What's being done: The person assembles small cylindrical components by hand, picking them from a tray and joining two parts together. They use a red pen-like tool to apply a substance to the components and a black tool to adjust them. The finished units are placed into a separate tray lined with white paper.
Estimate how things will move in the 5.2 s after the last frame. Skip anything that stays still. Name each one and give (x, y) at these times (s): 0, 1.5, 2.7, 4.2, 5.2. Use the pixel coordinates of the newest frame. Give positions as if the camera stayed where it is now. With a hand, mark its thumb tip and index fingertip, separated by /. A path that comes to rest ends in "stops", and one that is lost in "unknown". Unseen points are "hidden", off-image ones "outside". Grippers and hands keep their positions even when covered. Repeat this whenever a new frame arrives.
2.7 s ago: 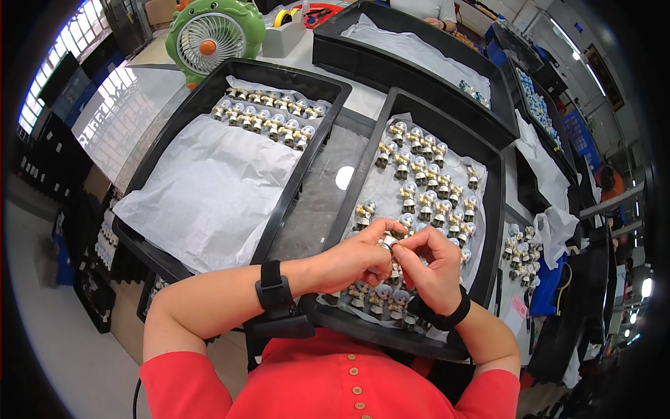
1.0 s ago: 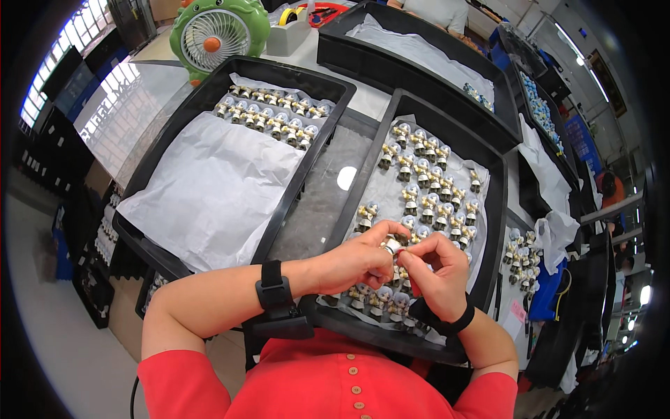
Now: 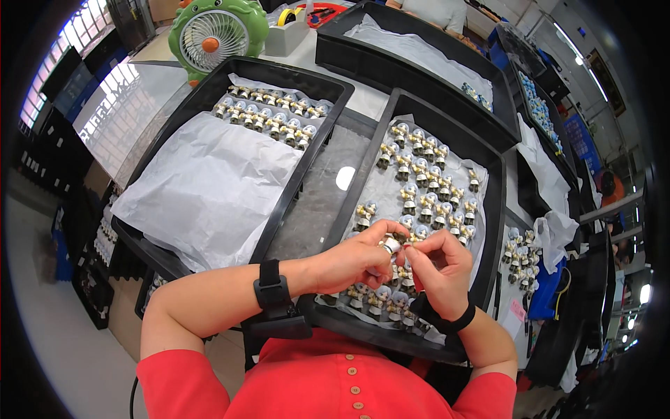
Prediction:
white and gold figurine: (389, 245) (389, 244) (391, 246) (379, 230) (379, 225)
slim black tool: (497, 294) (497, 294) (497, 294) (451, 228) (400, 238)
left hand: (390, 267)/(406, 235) (386, 269)/(406, 237) (388, 274)/(411, 241) (378, 245)/(399, 208) (376, 247)/(394, 209)
right hand: (411, 251)/(416, 254) (404, 254)/(409, 255) (402, 252)/(408, 253) (438, 239)/(437, 202) (401, 251)/(400, 214)

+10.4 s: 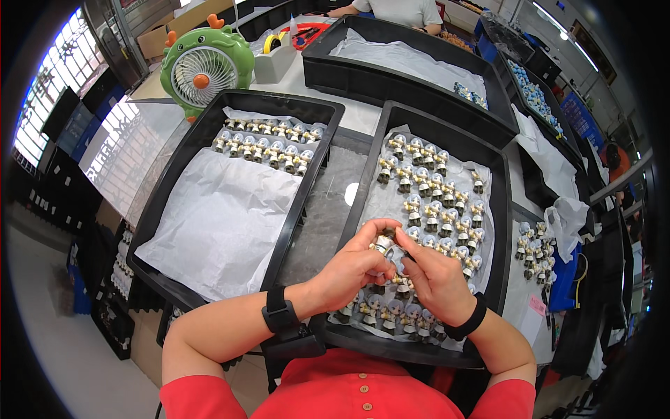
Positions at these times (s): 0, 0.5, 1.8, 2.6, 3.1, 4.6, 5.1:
slim black tool: (406, 253) (407, 254) (407, 255) (429, 241) (423, 242) (425, 259) (426, 259)
right hand: (406, 265)/(402, 230) (407, 265)/(403, 230) (405, 266)/(403, 225) (416, 246)/(409, 232) (421, 252)/(415, 223) (416, 263)/(408, 229) (417, 260)/(409, 230)

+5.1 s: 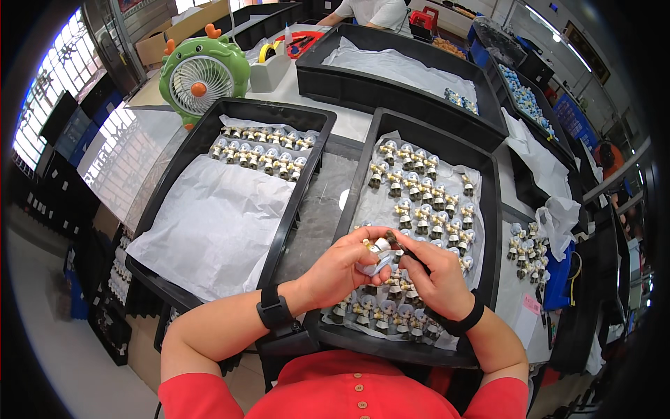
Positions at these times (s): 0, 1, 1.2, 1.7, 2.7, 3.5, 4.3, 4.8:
white and gold figurine: (380, 250) (390, 263) stops
slim black tool: (416, 259) (494, 261) (441, 287) hidden hidden hidden (405, 289) (422, 294)
left hand: (374, 258)/(395, 234) (385, 264)/(408, 251) (392, 261)/(405, 260) (399, 264)/(402, 271) (398, 268)/(403, 270) stops
right hand: (407, 261)/(398, 231) (496, 234)/(476, 211) (443, 279)/(433, 248) (433, 291)/(417, 265) (433, 296)/(415, 266) (427, 297)/(418, 269) (426, 294)/(415, 272) (432, 293)/(420, 270)

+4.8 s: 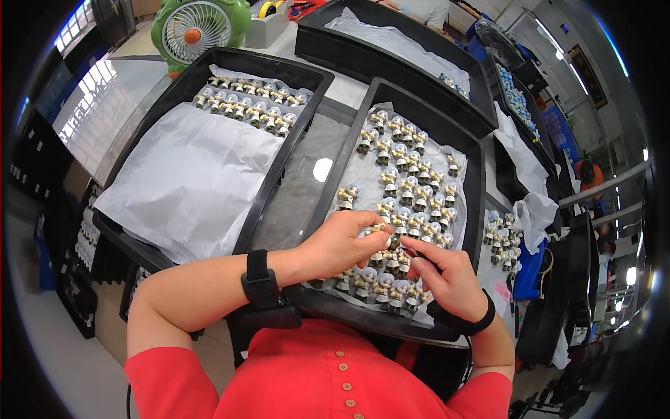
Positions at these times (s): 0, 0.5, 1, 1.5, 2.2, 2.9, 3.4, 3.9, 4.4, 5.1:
white and gold figurine: (377, 233) (375, 232) (377, 236) (365, 233) (369, 227) (376, 225) (372, 225) (374, 226) (379, 228) (378, 214)
slim black tool: (421, 258) (434, 257) (478, 254) (495, 252) (495, 280) stops
red pen-like brush: hidden hidden hidden hidden hidden (514, 242) (452, 255) (482, 249) (493, 244) hidden
left hand: (386, 237)/(389, 237) (386, 234)/(389, 236) (388, 236)/(391, 237) (375, 231)/(377, 224) (371, 231)/(373, 216) (376, 231)/(379, 217) (376, 230)/(378, 218) (377, 232)/(380, 219) (382, 235)/(389, 221) (377, 233)/(384, 158)
right hand: (418, 263)/(407, 239) (413, 259)/(410, 240) (471, 211)/(468, 227) (480, 249)/(481, 248) (454, 267)/(460, 261) (512, 238)/(511, 237) (430, 255)/(442, 251) (467, 245)/(471, 245) (495, 232)/(493, 238) (391, 237)/(386, 225)

